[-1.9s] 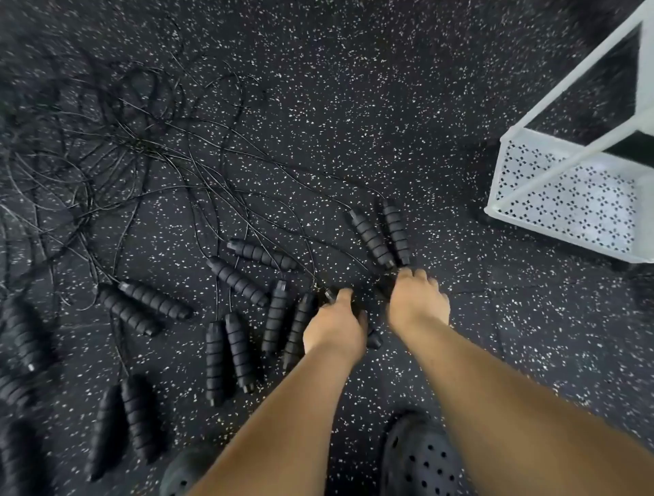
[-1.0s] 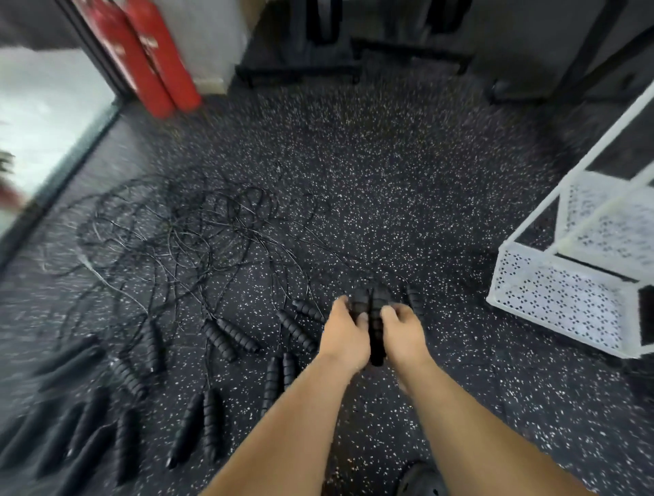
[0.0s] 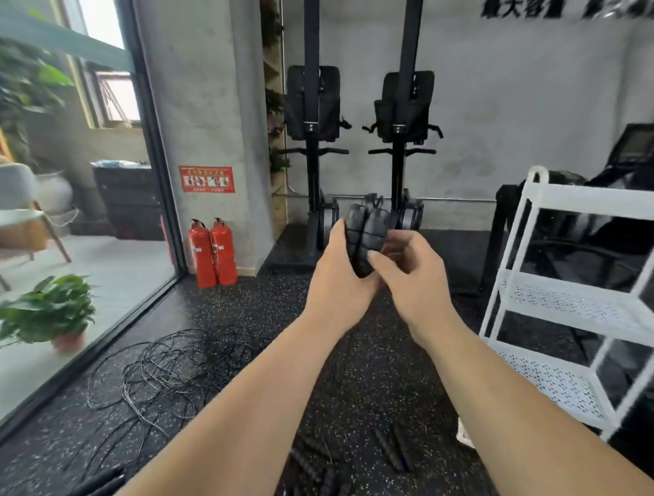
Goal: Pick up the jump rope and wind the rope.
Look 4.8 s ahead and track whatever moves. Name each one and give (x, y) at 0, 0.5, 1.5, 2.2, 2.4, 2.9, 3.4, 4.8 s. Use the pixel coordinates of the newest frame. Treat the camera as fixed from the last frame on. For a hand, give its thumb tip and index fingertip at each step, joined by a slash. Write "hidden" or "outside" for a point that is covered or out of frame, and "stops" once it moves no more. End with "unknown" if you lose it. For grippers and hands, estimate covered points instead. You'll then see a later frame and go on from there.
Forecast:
black jump rope with foam handles: (366, 240) (336, 350) (324, 370) (295, 351) (336, 372) (296, 349) (336, 371) (327, 366)
left hand: (383, 264)/(363, 223) (339, 372)/(334, 344) (342, 364)/(341, 362) (311, 342)/(306, 334) (352, 362)/(351, 351) (313, 342)/(310, 331) (352, 364)/(355, 353) (342, 357)/(346, 347)
right hand: (372, 256)/(381, 237) (357, 360)/(358, 326) (356, 362)/(355, 374) (365, 344)/(368, 360) (355, 358)/(353, 367) (357, 352)/(360, 366) (353, 363)/(352, 370) (351, 364)/(351, 371)

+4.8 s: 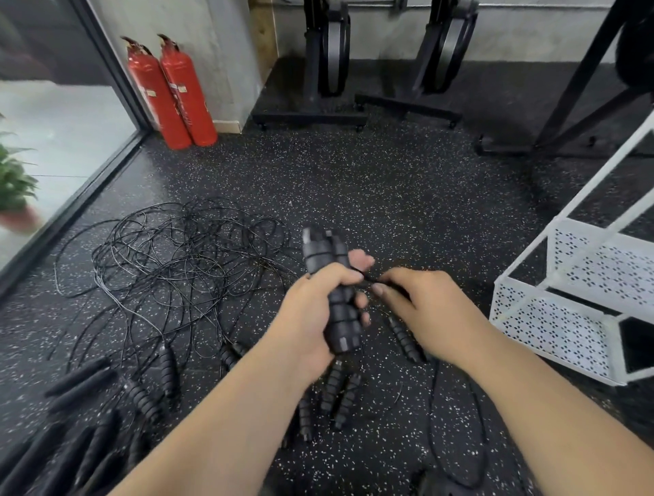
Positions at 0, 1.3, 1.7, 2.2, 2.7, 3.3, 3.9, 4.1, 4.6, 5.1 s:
black jump rope with foam handles: (334, 289) (335, 282) (346, 287) (334, 287) (312, 298) (310, 290) (371, 304) (368, 306) (358, 293) (305, 290)
left hand: (362, 280)/(369, 259) (337, 294)/(338, 249) (353, 303)/(358, 258) (368, 246)/(361, 262) (332, 262)/(334, 272) (302, 256)/(324, 262) (375, 328)/(369, 253) (362, 319)/(363, 265) (356, 307)/(344, 281) (306, 306)/(285, 286)
right hand: (377, 285)/(376, 294) (428, 286)/(420, 293) (401, 267)/(381, 254) (383, 253)/(368, 256) (340, 293)/(329, 276) (325, 313)/(322, 270) (377, 277)/(379, 299) (372, 272)/(373, 311) (394, 248)/(375, 298) (356, 307)/(359, 306)

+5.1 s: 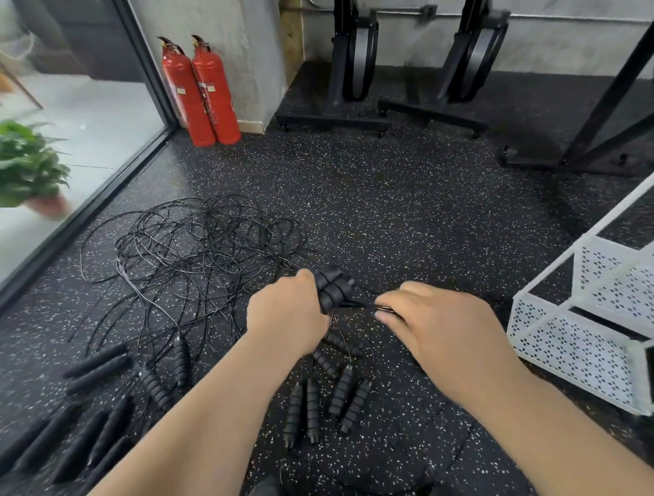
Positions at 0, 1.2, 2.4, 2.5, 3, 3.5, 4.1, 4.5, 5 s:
black jump rope with foam handles: (327, 291) (337, 294) (352, 290) (349, 288) (349, 291) (411, 354) (390, 283) (354, 289) (413, 360)
left hand: (326, 308)/(306, 287) (345, 310)/(323, 293) (374, 311)/(345, 288) (371, 309)/(350, 298) (363, 312)/(337, 296) (399, 380)/(402, 337) (401, 323)/(377, 272) (357, 313)/(343, 278) (391, 384)/(397, 341)
right hand: (380, 313)/(381, 312) (368, 334)/(376, 347) (384, 325)/(385, 344) (391, 341)/(384, 341) (391, 326)/(398, 337) (407, 318)/(422, 320) (414, 301)/(411, 317) (385, 327)/(391, 332) (406, 338)/(420, 327)

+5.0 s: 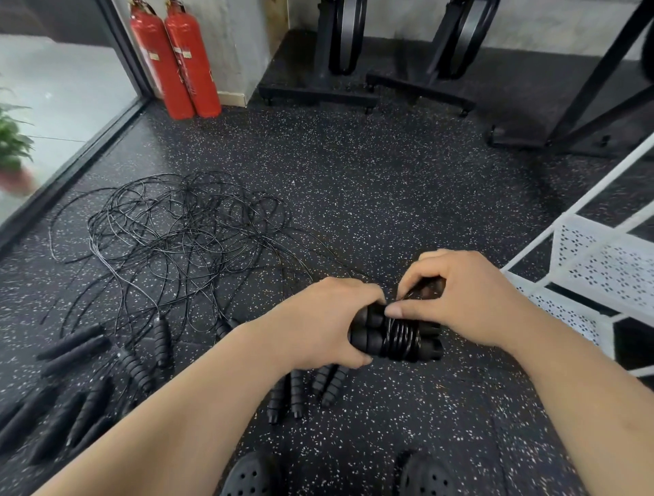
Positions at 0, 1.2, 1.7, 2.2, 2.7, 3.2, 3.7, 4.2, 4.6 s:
black jump rope with foam handles: (392, 334) (354, 303) (410, 324) (351, 259) (375, 320) (388, 313) (366, 259) (343, 269) (349, 260)
left hand: (370, 359)/(377, 316) (343, 331)/(351, 299) (374, 354)/(390, 291) (350, 292)/(328, 246) (352, 342)/(364, 299) (358, 334)/(387, 277) (335, 261)/(341, 243) (345, 229)/(365, 245) (345, 210)/(384, 237)
right hand: (385, 313)/(400, 302) (380, 283)/(384, 286) (407, 278)/(404, 289) (362, 307)/(356, 310) (382, 303)/(394, 303) (392, 283)/(385, 290) (380, 244)/(381, 241) (342, 268)/(345, 252) (393, 249)/(396, 251)

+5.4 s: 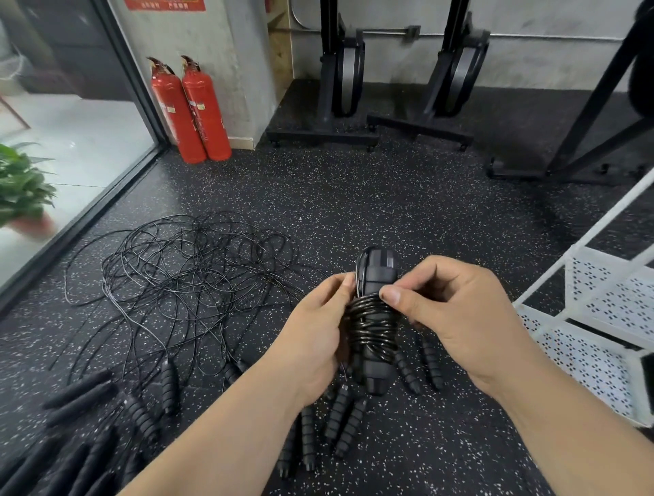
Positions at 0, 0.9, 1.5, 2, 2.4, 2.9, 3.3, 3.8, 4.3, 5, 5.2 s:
black jump rope with foam handles: (373, 320) (369, 316) (389, 329) (388, 324) (390, 329) (414, 345) (341, 255) (428, 344) (452, 354) (578, 361) outside
left hand: (352, 277)/(374, 280) (344, 266)/(386, 282) (382, 278)/(400, 305) (396, 294)/(401, 295) (408, 309)/(398, 298) (415, 315)/(425, 303) (315, 211)/(365, 205) (423, 297)/(416, 301) (443, 298)/(434, 305) (484, 251)/(510, 255) (608, 266)/(648, 263)
right hand: (386, 297)/(396, 296) (374, 291)/(400, 262) (406, 265)/(410, 248) (409, 276)/(402, 255) (415, 282)/(405, 262) (438, 285)/(416, 256) (433, 273)/(421, 257) (455, 265)/(436, 271) (460, 262)/(421, 287) (529, 256)/(481, 258) outside/(596, 267)

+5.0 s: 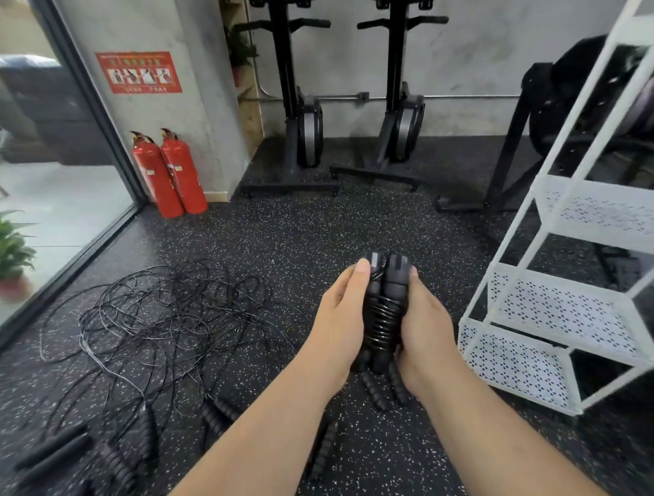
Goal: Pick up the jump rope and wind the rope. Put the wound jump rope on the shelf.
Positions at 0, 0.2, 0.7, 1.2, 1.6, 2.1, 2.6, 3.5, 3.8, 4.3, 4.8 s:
black jump rope with foam handles: (384, 312) (453, 338) outside hidden outside outside outside outside hidden hidden hidden
left hand: (367, 263)/(388, 265) (419, 263)/(440, 260) outside outside outside outside outside (498, 293)/(492, 212) (351, 380)/(343, 313) (314, 422)/(311, 375) (339, 412)/(339, 381)
right hand: (402, 266)/(376, 270) (445, 267)/(420, 266) outside outside outside outside outside (505, 234)/(511, 212) (371, 346)/(385, 317) (352, 396)/(365, 379) (359, 400)/(370, 386)

